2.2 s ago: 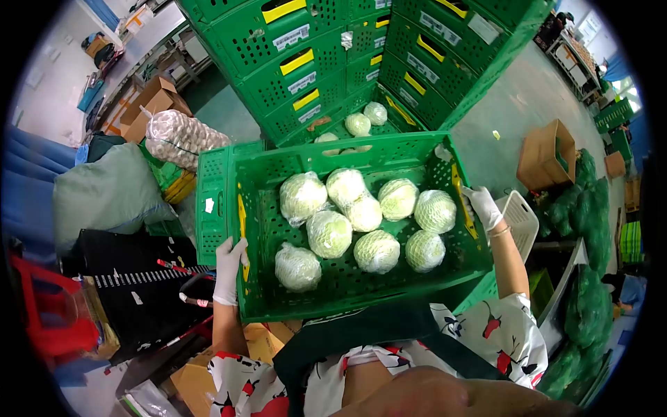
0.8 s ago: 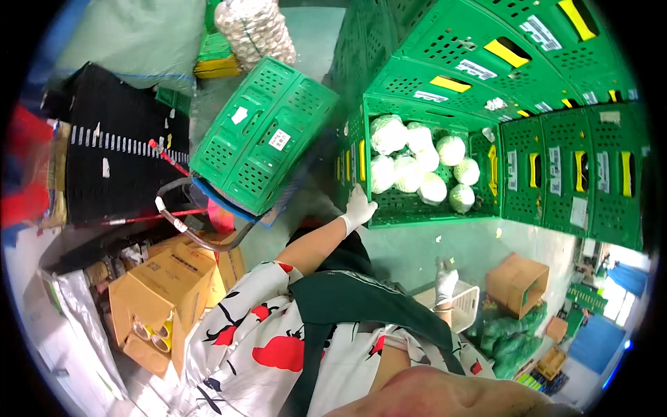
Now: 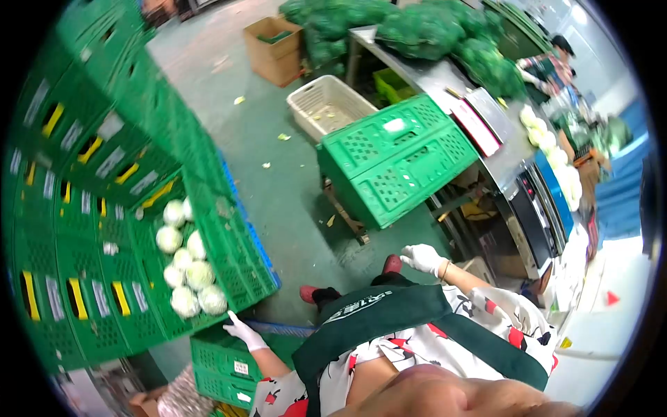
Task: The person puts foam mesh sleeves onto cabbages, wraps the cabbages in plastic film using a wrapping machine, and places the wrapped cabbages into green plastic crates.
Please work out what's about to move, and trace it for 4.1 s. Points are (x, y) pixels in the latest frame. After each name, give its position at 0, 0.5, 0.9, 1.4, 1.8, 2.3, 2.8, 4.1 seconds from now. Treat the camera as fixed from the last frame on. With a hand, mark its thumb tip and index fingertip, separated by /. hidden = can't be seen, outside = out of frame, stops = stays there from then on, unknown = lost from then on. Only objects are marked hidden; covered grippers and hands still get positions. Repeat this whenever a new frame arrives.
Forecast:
green folding crate: (396, 158) (396, 158) (381, 160) (396, 151) (400, 146) (393, 165) (410, 146) (453, 129)
left hand: (228, 311)/(223, 322) (404, 175)/(398, 160) (410, 152)/(397, 141) (393, 87)/(387, 81) (407, 110)/(404, 94) (423, 192)/(415, 180) (395, 163)/(384, 172) (512, 115)/(504, 112)
right hand: (401, 259)/(405, 254) (468, 243)/(469, 241) (470, 223)/(469, 224) (436, 142)/(433, 139) (443, 133)/(452, 138) (426, 153)/(431, 150) (476, 110)/(480, 106) (550, 184)/(549, 185)

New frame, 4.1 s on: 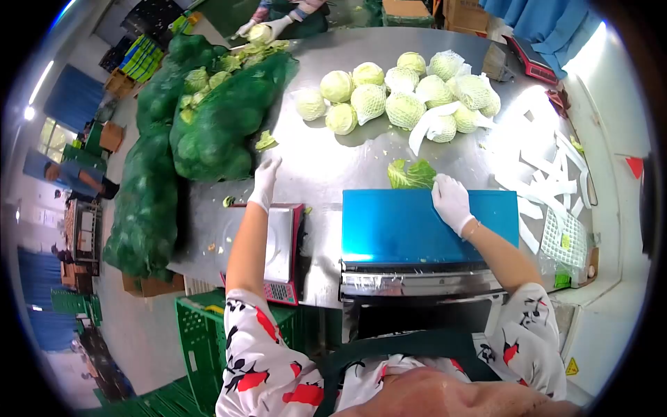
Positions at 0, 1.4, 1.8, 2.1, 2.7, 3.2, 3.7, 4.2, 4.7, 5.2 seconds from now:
cabbage in foam mesh: (310, 104) (257, 240) (259, 245) (259, 238) (445, 234) stops
clear plastic film: hidden hidden hidden hidden hidden hidden hidden (444, 281) (441, 281) (440, 239)
left hand: (277, 158)/(271, 159) (266, 239)/(242, 238) (284, 262)/(242, 271) (274, 243)/(248, 239) (442, 253)/(421, 214) (378, 290)/(359, 268) (377, 283)/(381, 276) (386, 280)/(387, 276) (393, 275)/(393, 274) (427, 273)/(423, 207)
right hand: (435, 185)/(436, 186) (436, 183)/(435, 182) (313, 217)/(305, 192) (253, 237)/(254, 223) (466, 232)/(470, 221) (481, 269)/(492, 264) (502, 290)/(504, 281) (500, 276)/(500, 269) (496, 269)/(492, 271) (459, 263)/(467, 214)

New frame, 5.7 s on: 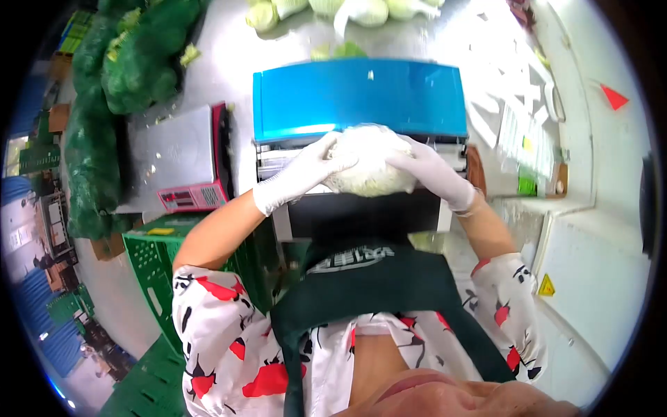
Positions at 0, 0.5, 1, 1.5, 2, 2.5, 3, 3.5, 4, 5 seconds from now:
cabbage in foam mesh: (368, 161) (362, 225) (356, 237) (350, 284) (203, 249) (202, 285) stops
pale green cabbage: outside outside outside outside outside outside outside outside outside (367, 93)
white foam mesh sleeve: (353, 8) (353, 8) (353, 8) (353, 8) (353, 8) (353, 8) (356, 7) (450, 43) (456, 28) (391, 118)
clear plastic film: (368, 161) (364, 223) (358, 240) (352, 282) (205, 247) (203, 284) stops
left hand: (357, 157)/(353, 142) (343, 218)/(352, 223) (311, 237)/(320, 240) (322, 198)/(326, 179) (167, 238)/(190, 218) (162, 242)/(159, 246) (193, 73)/(184, 65) outside outside (331, 129)/(348, 110)
right hand: (385, 155)/(382, 145) (385, 207)/(376, 224) (415, 234)/(412, 244) (335, 243)/(324, 241) (375, 177)/(367, 170) (391, 6)/(397, 4) outside (452, 32)/(446, 28) (416, 22)/(410, 25) (399, 127)/(384, 116)

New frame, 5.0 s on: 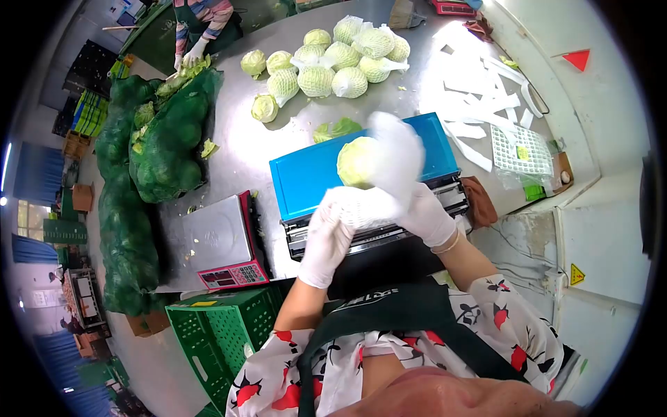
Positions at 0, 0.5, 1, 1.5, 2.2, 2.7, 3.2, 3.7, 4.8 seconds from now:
pale green cabbage: (360, 163) (360, 163) (360, 163) (358, 193) (369, 174) (369, 171) (369, 171) (376, 214) (383, 293)
white foam mesh sleeve: (384, 182) (391, 217) (362, 168) (360, 185) (370, 175) (371, 171) (371, 171) (378, 212) (383, 293)
clear plastic film: hidden hidden hidden hidden hidden (362, 234) (342, 191) (357, 228) (379, 295)
left hand: (338, 204)/(347, 186) (344, 229)/(364, 224) (330, 167)/(333, 161) (327, 167)/(352, 158) (345, 175)/(334, 158) (323, 231)/(314, 217) (339, 221)/(300, 164) (360, 224)/(351, 197) (353, 305)/(358, 306)
right hand: (387, 190)/(375, 184) (413, 209)/(406, 186) (392, 141)/(391, 137) (376, 135)/(364, 145) (378, 168)/(385, 143) (422, 198)/(425, 190) (427, 195)/(413, 145) (393, 202)/(383, 193) (429, 279)/(432, 286)

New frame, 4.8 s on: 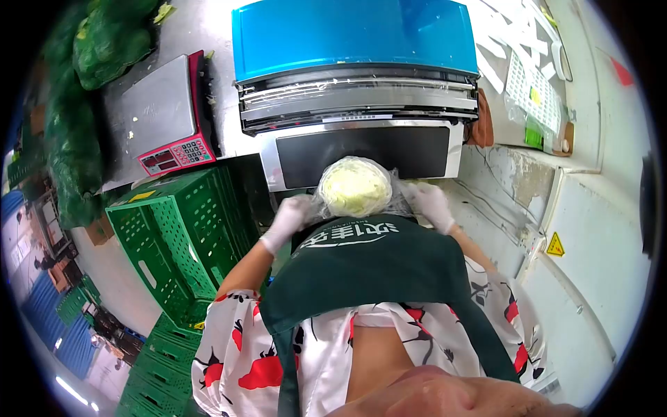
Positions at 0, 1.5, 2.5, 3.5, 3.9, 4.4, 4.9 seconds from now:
pale green cabbage: (355, 188) (175, 265) stops
white foam mesh sleeve: (355, 188) (178, 265) stops
cabbage in foam mesh: hidden outside (327, 13) (339, 28) stops
clear plastic film: (355, 192) (178, 265) stops
clear plastic film: hidden hidden hidden (356, 91) (356, 91) (360, 90) (339, 87)
left hand: (315, 197)/(320, 199) (131, 218)/(131, 217) (323, 15)/(299, 0) (257, 111)/(263, 92) (260, 98)/(272, 80) (276, 94)/(281, 82) (234, 89)/(239, 88)
right hand: (409, 183)/(410, 192) outside outside (421, 113)/(414, 103) (448, 89)/(443, 73) (442, 85)/(434, 74) (447, 76)/(443, 71)

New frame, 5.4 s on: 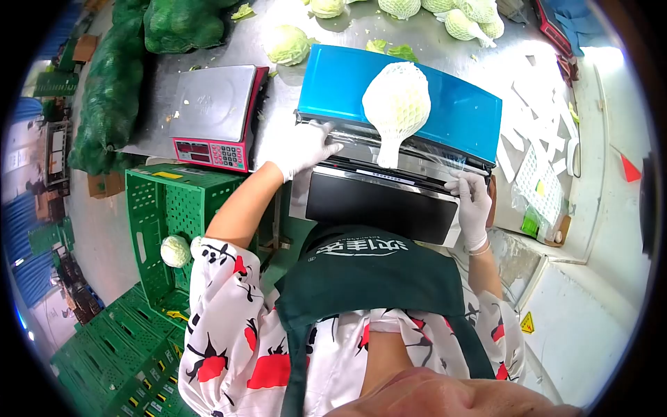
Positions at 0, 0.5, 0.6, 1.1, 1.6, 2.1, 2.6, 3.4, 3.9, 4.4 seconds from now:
cabbage in foam mesh: (397, 100) (397, 100) (397, 100) (400, 98) (405, 179) (377, 216) (373, 227) (352, 251) (166, 223) (190, 187)
clear plastic film: (391, 156) (394, 160) (395, 167) (400, 98) (405, 179) (378, 214) (373, 228) (352, 250) (166, 223) (190, 187)
left hand: (338, 144)/(332, 126) (344, 156)/(351, 154) (340, 169)/(346, 171) (379, 123)/(387, 56) (398, 183)/(399, 168) (365, 209)/(370, 218) (324, 206)/(332, 201) (361, 219)/(389, 209) (143, 215)/(158, 202) (165, 162)/(167, 157)
right hand: (461, 180)/(458, 175) (445, 182)/(443, 179) (451, 196)/(450, 195) (415, 130)/(429, 64) (424, 182)/(421, 165) (407, 207)/(387, 212) (424, 235)/(417, 240) (387, 199)/(385, 185) (412, 17)/(423, 27) outside/(423, 3)

